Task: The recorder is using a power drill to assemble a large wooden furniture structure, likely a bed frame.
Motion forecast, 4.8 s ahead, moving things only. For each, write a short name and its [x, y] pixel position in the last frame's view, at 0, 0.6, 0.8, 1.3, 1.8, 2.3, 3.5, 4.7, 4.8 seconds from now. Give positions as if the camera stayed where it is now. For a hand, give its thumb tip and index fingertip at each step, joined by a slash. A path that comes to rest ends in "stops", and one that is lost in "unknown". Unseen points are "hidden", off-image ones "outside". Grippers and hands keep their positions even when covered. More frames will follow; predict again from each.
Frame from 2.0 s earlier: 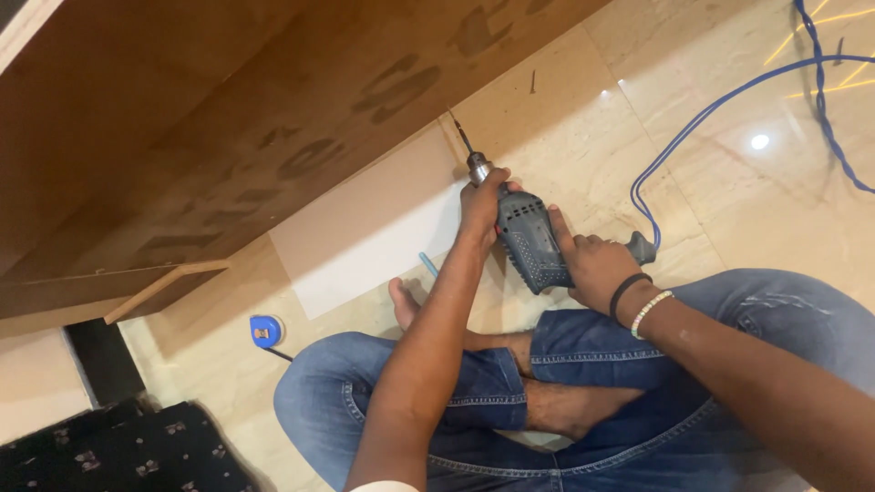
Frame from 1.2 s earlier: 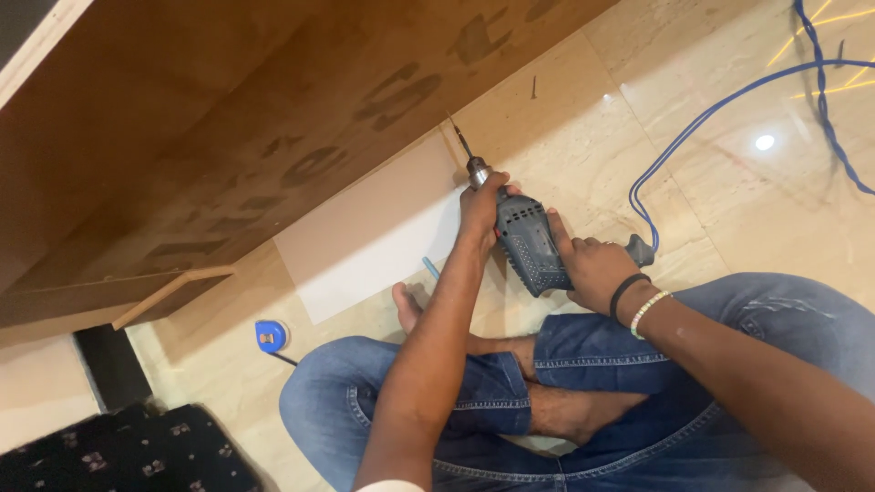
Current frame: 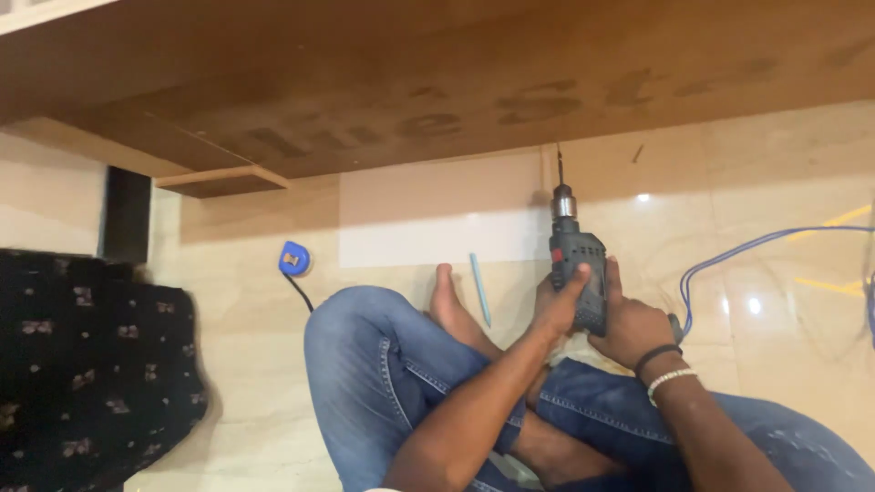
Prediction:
dark gray corded power drill: [578, 265] [571, 256] [570, 254] [570, 255] [567, 250] [566, 245] stops
left hand: [583, 267]/[583, 272] [574, 257]/[575, 264] [573, 255]/[575, 263] [574, 254]/[577, 261] [568, 249]/[575, 258] [566, 248]/[576, 257] [566, 247]/[574, 255] [559, 247]/[573, 254] [558, 247]/[571, 253]
right hand: [594, 337]/[619, 255] [589, 327]/[607, 247] [587, 324]/[606, 245] [590, 322]/[606, 245] [588, 313]/[597, 237] [585, 313]/[594, 237] [584, 312]/[594, 235] [584, 308]/[588, 234] [583, 308]/[587, 233]

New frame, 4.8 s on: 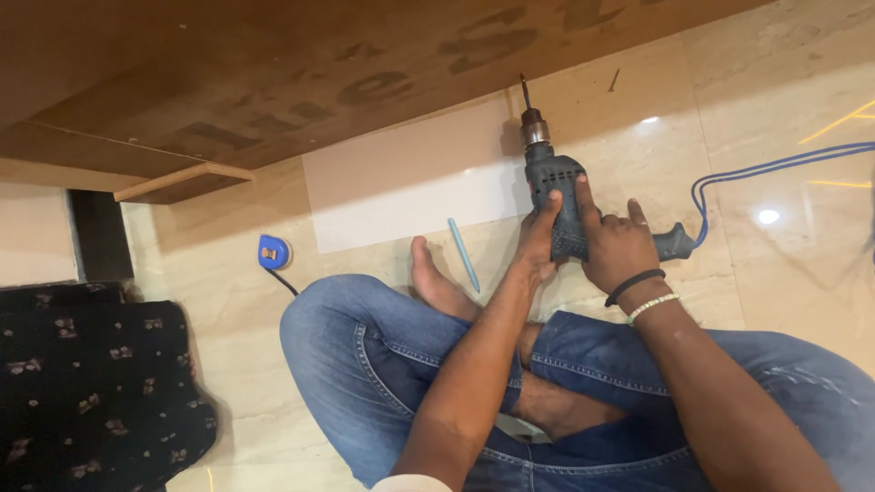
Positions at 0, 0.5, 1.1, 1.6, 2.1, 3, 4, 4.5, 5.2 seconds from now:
dark gray corded power drill: [556, 190] [554, 191] [559, 197] [551, 205] [553, 214] [555, 208] [614, 222] [684, 224] [690, 225]
left hand: [554, 196]/[570, 199] [549, 196]/[569, 203] [553, 200]/[573, 202] [554, 218]/[571, 213] [553, 223]/[573, 215] [550, 215]/[563, 209] [625, 265]/[618, 241] [621, 242]/[617, 227] [529, 14]/outside
right hand: [587, 260]/[585, 178] [588, 252]/[581, 178] [591, 248]/[584, 182] [576, 267]/[585, 199] [576, 285]/[584, 209] [556, 281]/[595, 204] [594, 233]/[634, 204] [650, 242]/[715, 200] [656, 230]/[720, 205]

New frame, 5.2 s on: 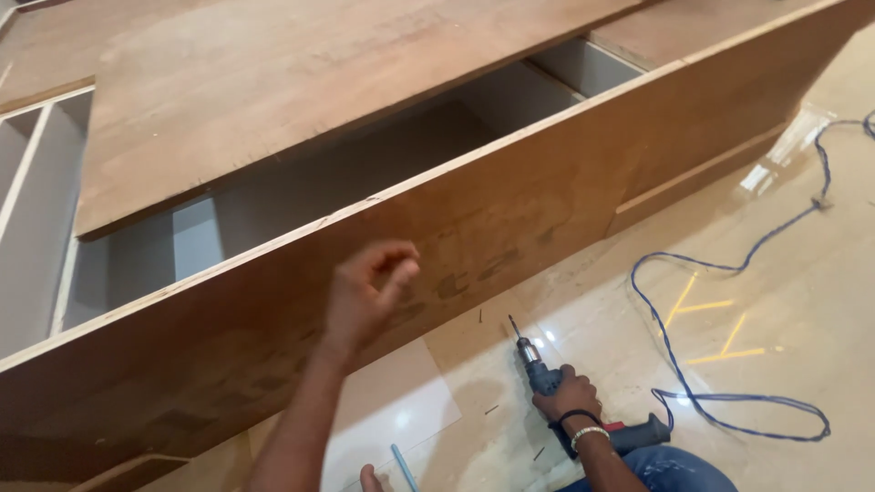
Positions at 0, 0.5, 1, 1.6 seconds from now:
dark gray corded power drill: [552, 390] [548, 392] [550, 386] [538, 366]
left hand: [417, 270]/[412, 255] [422, 194]/[366, 215] [417, 170]/[398, 194] [427, 166]/[392, 169]
right hand: [534, 398]/[562, 372] [535, 404]/[558, 375] [534, 399]/[557, 368] [528, 379]/[546, 350]

